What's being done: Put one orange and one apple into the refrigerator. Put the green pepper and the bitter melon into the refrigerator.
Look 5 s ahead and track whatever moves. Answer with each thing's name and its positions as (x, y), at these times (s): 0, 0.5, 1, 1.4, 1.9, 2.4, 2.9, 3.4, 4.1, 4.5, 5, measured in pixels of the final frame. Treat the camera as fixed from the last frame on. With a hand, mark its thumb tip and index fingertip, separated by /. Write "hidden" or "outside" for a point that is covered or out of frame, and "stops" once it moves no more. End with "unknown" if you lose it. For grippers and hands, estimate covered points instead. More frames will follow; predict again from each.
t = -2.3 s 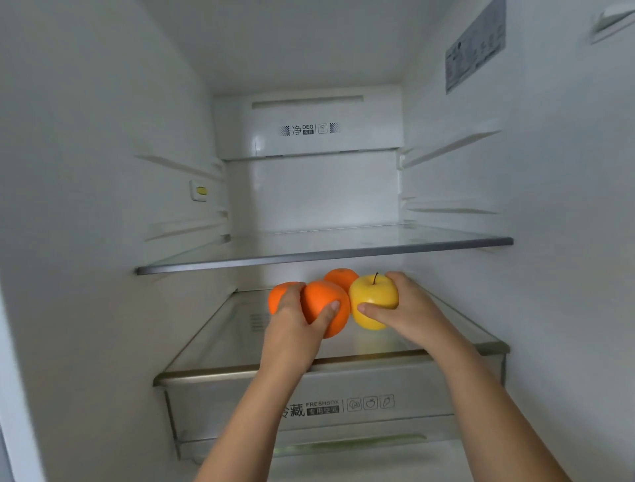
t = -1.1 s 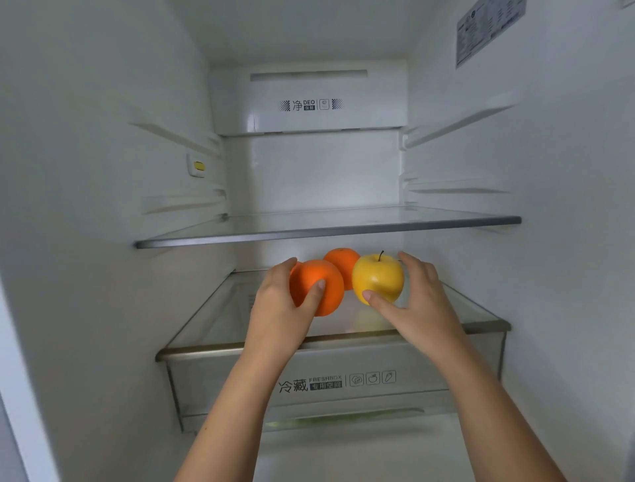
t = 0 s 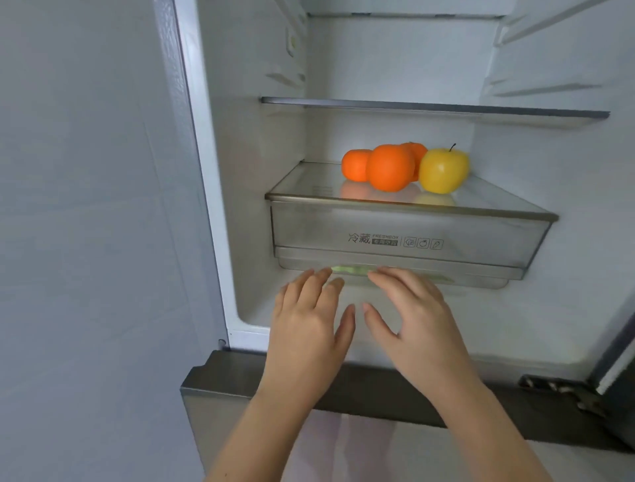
left hand: (347, 303)/(335, 285) outside unknown
right hand: (367, 298)/(369, 275) outside/(232, 433) unknown

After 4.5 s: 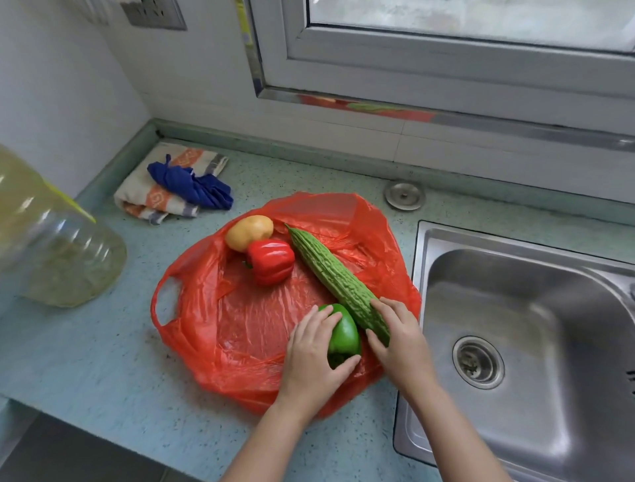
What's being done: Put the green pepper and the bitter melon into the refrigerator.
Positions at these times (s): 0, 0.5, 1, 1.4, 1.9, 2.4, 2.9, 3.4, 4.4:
green bell pepper: (340, 333) (340, 331) (319, 326) (276, 354) outside hidden hidden hidden hidden
green bitter melon: (338, 281) (339, 281) (341, 286) (323, 279) (109, 467) hidden hidden hidden hidden
left hand: (359, 354)/(342, 310) (364, 350)/(339, 307) (342, 341)/(311, 298) (307, 373)/(260, 326) outside unknown
right hand: (367, 334)/(369, 302) (368, 333)/(370, 303) (368, 333)/(369, 304) (356, 336)/(357, 302) outside unknown

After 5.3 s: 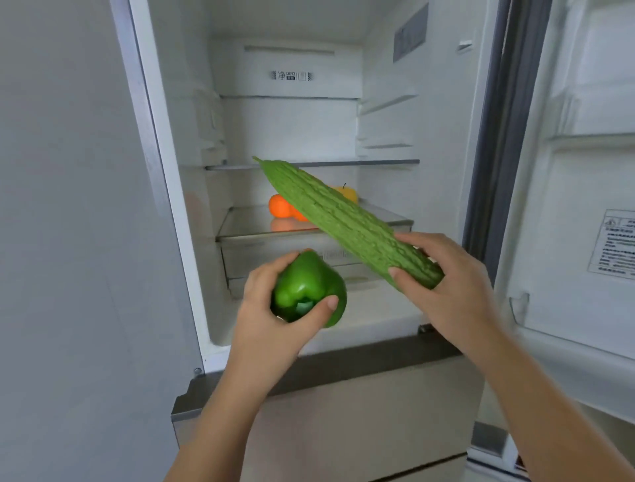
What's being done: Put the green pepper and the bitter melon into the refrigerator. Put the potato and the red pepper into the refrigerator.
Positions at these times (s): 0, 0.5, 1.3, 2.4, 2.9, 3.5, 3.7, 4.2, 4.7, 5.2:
green bell pepper: (309, 289) (305, 176) (326, 141) (341, 142) (338, 142) (338, 142) (338, 142) hidden hidden hidden
green bitter melon: (349, 225) (337, 153) (353, 144) (364, 145) (358, 149) (358, 149) (358, 149) hidden hidden hidden
left hand: (338, 304)/(309, 255) (325, 187)/(305, 150) (341, 143)/(328, 124) (352, 134)/(337, 118) (335, 163)/(330, 158) (370, 294)/(366, 280) (421, 331)/(416, 312) unknown
right hand: (393, 270)/(392, 234) (366, 180)/(364, 154) (357, 146)/(351, 133) (359, 132)/(361, 119) (361, 159)/(360, 151) (395, 285)/(398, 273) (457, 335)/(456, 315) unknown

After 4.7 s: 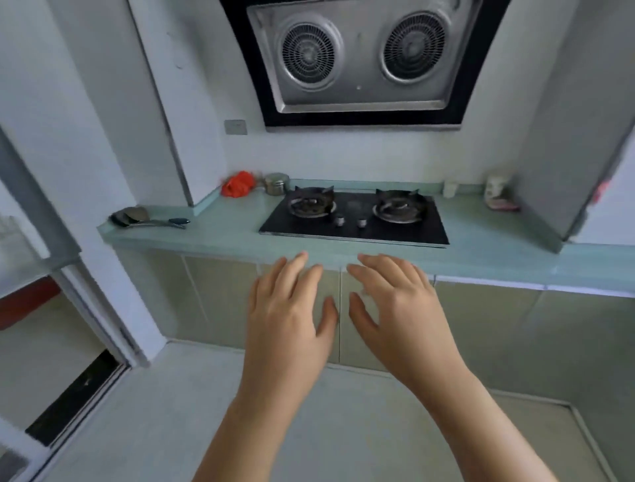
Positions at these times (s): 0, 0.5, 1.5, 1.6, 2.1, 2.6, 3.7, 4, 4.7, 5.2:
left hand: (325, 295)/(316, 272) (506, 250)/(503, 234) outside outside outside outside outside outside outside outside
right hand: (358, 291)/(354, 272) (542, 259)/(543, 251) outside outside outside outside outside outside outside outside

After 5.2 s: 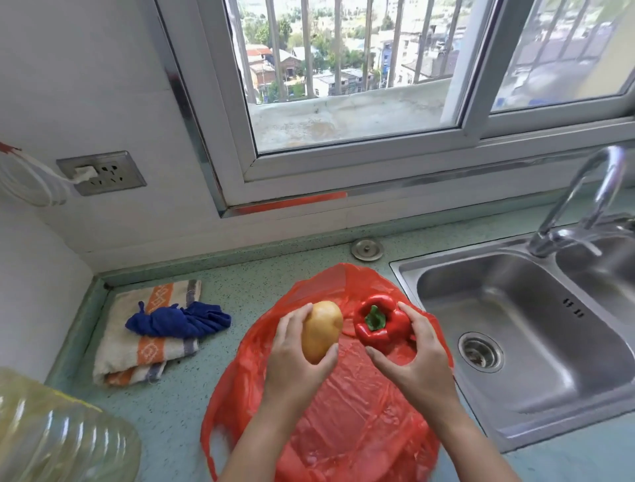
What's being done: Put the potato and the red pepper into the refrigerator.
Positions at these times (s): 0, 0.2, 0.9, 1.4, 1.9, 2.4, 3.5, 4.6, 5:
yellow-brown potato: (320, 331) (356, 352) outside hidden hidden hidden hidden hidden hidden
red bell pepper: (383, 323) (432, 345) outside hidden hidden hidden hidden hidden hidden
left hand: (338, 344)/(316, 301) (376, 372)/(358, 320) outside unknown
right hand: (360, 353)/(391, 303) (408, 381)/(442, 324) outside unknown

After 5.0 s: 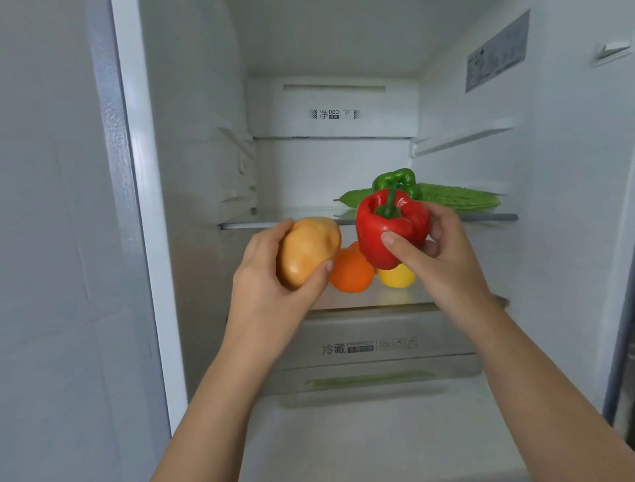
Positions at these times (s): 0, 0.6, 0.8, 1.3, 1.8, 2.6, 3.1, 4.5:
yellow-brown potato: (309, 252) (305, 177) (303, 181) (301, 194) stops
red bell pepper: (392, 228) (352, 177) (345, 179) (343, 189) stops
left hand: (333, 264)/(300, 216) (321, 180)/(297, 150) (318, 183)/(298, 157) (315, 197)/(300, 169) (316, 193)/(299, 163) (325, 188)/(312, 157) (338, 219)/(326, 201) unknown
right hand: (376, 231)/(406, 201) (342, 167)/(361, 157) (334, 169)/(355, 162) (334, 175)/(352, 171) (335, 181)/(358, 155) (343, 181)/(359, 148) (362, 212)/(369, 197) unknown

